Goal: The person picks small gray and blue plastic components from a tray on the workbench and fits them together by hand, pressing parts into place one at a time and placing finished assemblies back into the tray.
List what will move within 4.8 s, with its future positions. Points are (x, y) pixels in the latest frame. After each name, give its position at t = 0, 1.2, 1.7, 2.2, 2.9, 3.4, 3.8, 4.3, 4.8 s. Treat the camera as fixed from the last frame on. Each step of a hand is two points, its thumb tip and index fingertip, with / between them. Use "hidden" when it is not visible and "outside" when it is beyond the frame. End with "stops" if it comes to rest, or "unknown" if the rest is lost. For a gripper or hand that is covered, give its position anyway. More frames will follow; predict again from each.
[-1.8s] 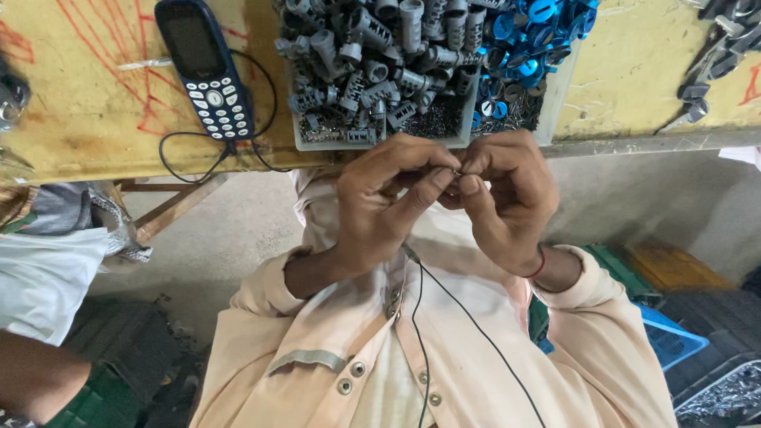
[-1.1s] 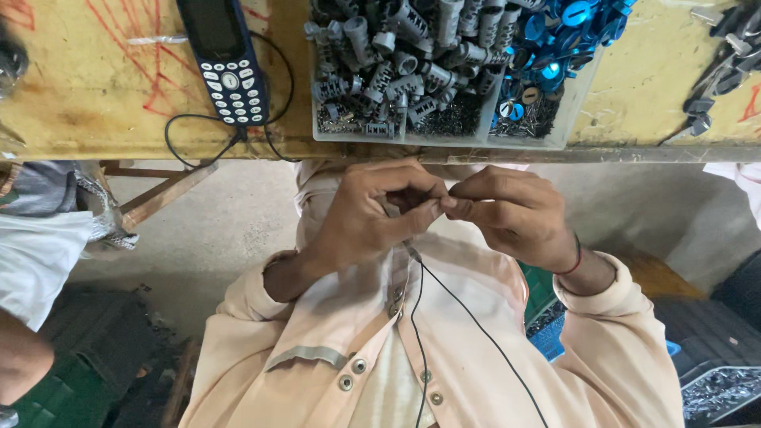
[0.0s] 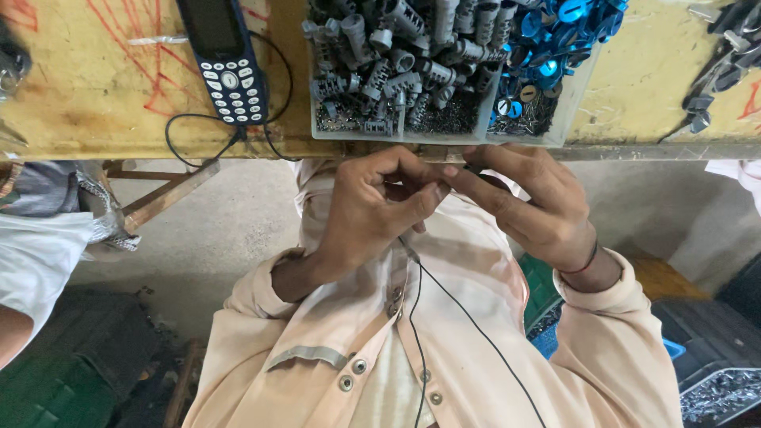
gray lock cylinder: (473, 170) (466, 183) (468, 181) hidden hidden hidden (496, 144) (634, 68) (634, 68)
blue lock cap: hidden hidden (481, 181) (462, 187) (463, 191) (461, 180) (534, 148) (647, 78) (647, 78)
pair of black-headed keys on a ring: hidden hidden hidden hidden hidden (487, 168) (557, 146) (652, 99) (652, 99)
left hand: (440, 188)/(436, 187) (453, 201)/(461, 187) (446, 198)/(454, 189) (448, 206)/(450, 192) (454, 199)/(468, 172) (436, 185)/(452, 162) (464, 211)/(461, 153) (320, 132)/(336, 114) (315, 143)/(326, 119)
right hand: (472, 182)/(455, 171) (524, 111)/(531, 97) (491, 183)/(476, 165) (476, 194)/(493, 172) (708, 64)/(727, 39) (495, 177)/(497, 149) (548, 157)/(561, 94) (466, 128)/(464, 115) (459, 119)/(461, 111)

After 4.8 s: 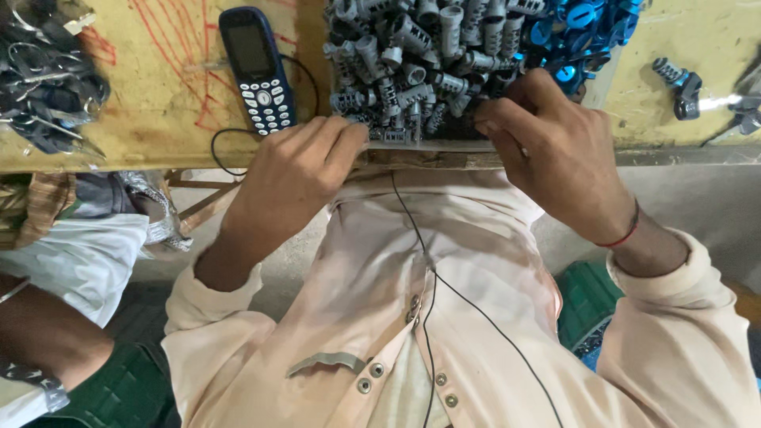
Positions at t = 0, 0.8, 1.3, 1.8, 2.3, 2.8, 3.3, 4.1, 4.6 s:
tiny metal lock shutter: hidden hidden hidden (486, 172) (477, 181) (481, 182) (489, 187) (488, 189) (470, 196)
left hand: (344, 153)/(353, 131) (356, 148)/(360, 140) (386, 171)/(389, 154) (472, 174)/(480, 153) (465, 183)/(469, 171) (474, 183)/(476, 174) (481, 183)/(484, 177) (475, 187)/(482, 178) (464, 199)/(471, 195)
right hand: (483, 127)/(484, 119) (499, 130)/(506, 123) (505, 139)/(505, 135) (499, 167)/(491, 167) (498, 185)/(498, 162) (561, 133)/(564, 124) (497, 195)/(509, 184) (493, 193)/(503, 187) (483, 197)/(476, 196)

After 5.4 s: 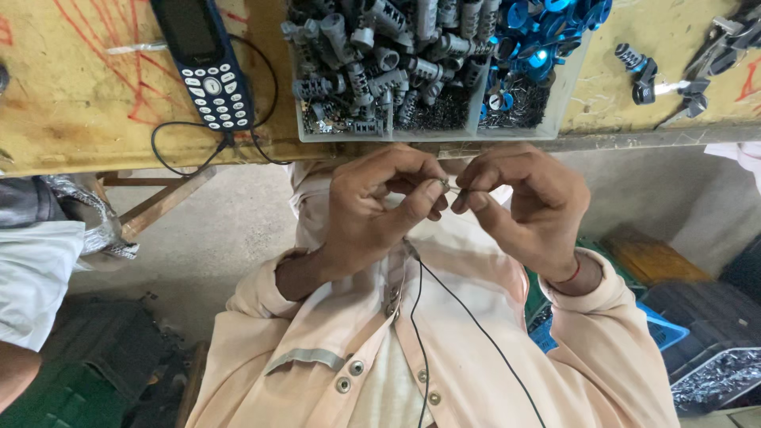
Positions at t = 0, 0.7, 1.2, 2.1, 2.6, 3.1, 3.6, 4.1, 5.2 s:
gray lock cylinder: hidden hidden hidden hidden (464, 161) (443, 165) (460, 196) (462, 174) (439, 182)
blue lock cap: hidden hidden hidden hidden hidden hidden hidden (481, 173) (453, 183)
tiny metal lock shutter: (445, 185) (449, 183) (450, 189) (451, 201) (445, 179) hidden hidden hidden hidden
left hand: (436, 185)/(440, 177) (438, 185)/(443, 173) (441, 192)/(445, 178) (439, 203)/(444, 193) (439, 183)/(432, 181) (445, 187)/(436, 169) (453, 212)/(455, 195) (438, 203)/(456, 183) (450, 193)/(457, 167)
right hand: (469, 194)/(478, 182) (455, 189)/(468, 175) (450, 187)/(455, 179) (466, 173)/(463, 155) (468, 167)/(457, 159) (463, 174)/(453, 161) (494, 119)/(506, 108) (497, 178)/(488, 154) (629, 103)/(660, 73)

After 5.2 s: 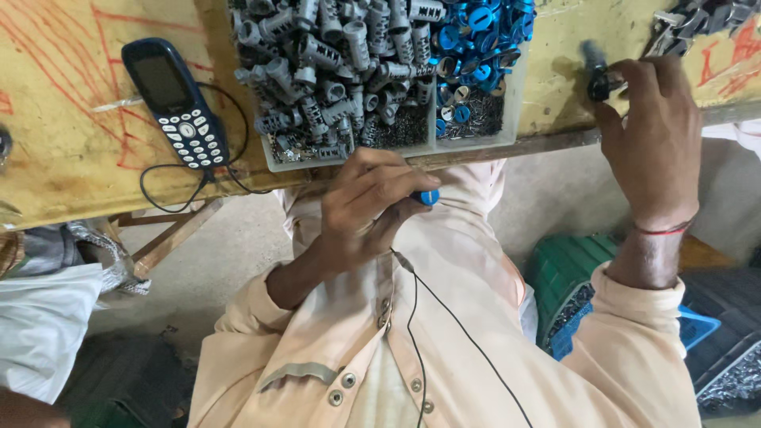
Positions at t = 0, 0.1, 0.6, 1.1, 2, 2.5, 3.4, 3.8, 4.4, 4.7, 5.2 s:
gray lock cylinder: (591, 53) (613, 50) (577, 22) (585, 21) (415, 153) hidden hidden hidden hidden hidden hidden
blue lock cap: (597, 69) (611, 66) (592, 31) (595, 28) (436, 151) (416, 155) hidden hidden hidden hidden hidden
pair of black-headed keys on a ring: (602, 86) (611, 85) (582, 53) (585, 52) (461, 169) (434, 164) hidden hidden hidden hidden hidden
gray lock cylinder: (416, 196) (426, 195) (431, 195) (433, 201) hidden hidden hidden hidden hidden hidden hidden
blue lock cap: (429, 196) (439, 195) (445, 196) (446, 202) (434, 182) (428, 189) hidden hidden hidden hidden hidden
tiny metal lock shutter: hidden hidden hidden hidden hidden hidden hidden hidden (392, 157) (416, 167) (426, 178)
left hand: (430, 205)/(430, 181) (437, 202)/(439, 179) (442, 209)/(445, 182) (443, 212)/(447, 188) (434, 193)/(437, 167) (429, 198)/(427, 167) (301, 163)/(303, 158) (303, 165)/(300, 160) (391, 169)/(380, 146) (405, 167)/(412, 148) (413, 182)/(418, 167)
right hand: (600, 101)/(622, 69) (608, 98)/(634, 70) (566, 103)/(587, 70) (568, 83)/(600, 59) (458, 195)/(507, 177) (434, 221)/(465, 173) (438, 135)/(428, 126) (443, 134)/(437, 127) (434, 155)/(435, 144) (438, 167)/(438, 153) (439, 181)/(433, 173)

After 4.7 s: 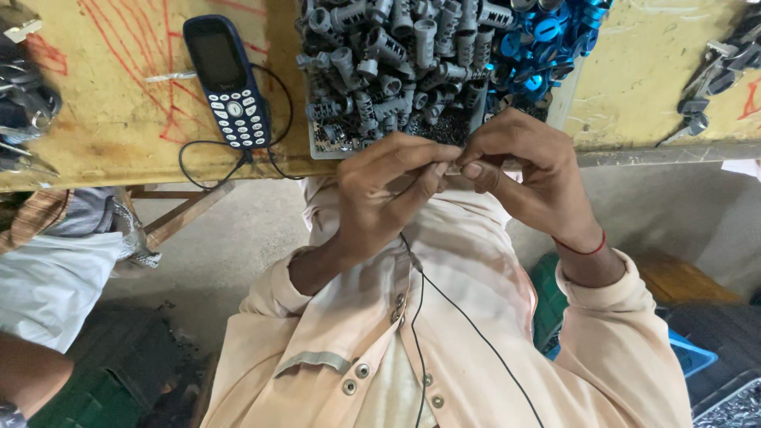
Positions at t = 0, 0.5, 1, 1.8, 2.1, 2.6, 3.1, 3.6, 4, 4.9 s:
gray lock cylinder: hidden hidden hidden hidden hidden hidden hidden hidden (478, 166) (451, 176)
tiny metal lock shutter: (449, 168) (457, 180) (460, 198) (453, 198) (461, 198) (468, 175) (457, 185) (447, 195) (447, 190) hidden
left hand: (438, 167)/(447, 149) (444, 183)/(452, 168) (449, 199)/(452, 190) (448, 200)/(447, 192) (456, 201)/(455, 190) (455, 180)/(463, 170) (449, 196)/(449, 191) (438, 196)/(445, 193) (440, 193)/(446, 186) (449, 189)/(438, 177)
right hand: (468, 170)/(471, 156) (468, 184)/(463, 175) (472, 200)/(483, 160) (542, 146)/(552, 129) (557, 126)/(566, 126) (472, 184)/(487, 174) (471, 195)/(465, 196) (466, 147)/(455, 133) (481, 172)/(502, 142) (477, 182)/(461, 172)

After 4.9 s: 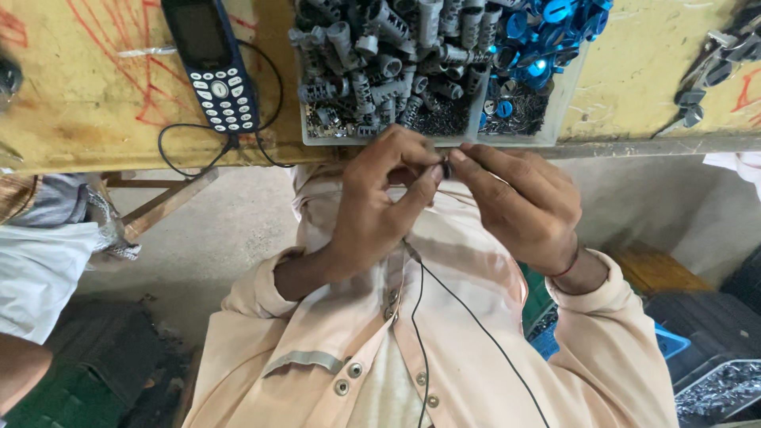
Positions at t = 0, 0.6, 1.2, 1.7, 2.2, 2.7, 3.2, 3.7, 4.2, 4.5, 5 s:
gray lock cylinder: (446, 165) (459, 187) (465, 185) (453, 185) (440, 185) (443, 190) (447, 196) (447, 198) (451, 197) (449, 186) hidden
pair of black-headed keys on a ring: hidden hidden hidden hidden hidden (676, 40) (642, 50) (679, 82) (722, 120) (541, 192) (464, 206)
left hand: (443, 179)/(433, 167) (455, 209)/(463, 191) (454, 203)/(460, 194) (446, 208)/(455, 195) (450, 200)/(457, 176) (452, 208)/(460, 179) (455, 214)/(463, 186) (455, 216)/(463, 188) (460, 214)/(471, 184) (451, 197)/(462, 168) (467, 225)/(474, 188)
right hand: (472, 172)/(456, 161) (521, 105)/(521, 99) (536, 112)/(542, 103) (469, 199)/(477, 172) (709, 69)/(730, 48) (718, 91)/(724, 73) (676, 63)/(683, 43) (759, 72)/(745, 66) (749, 88)/(732, 88) (524, 194)/(526, 183) (482, 213)/(473, 156)

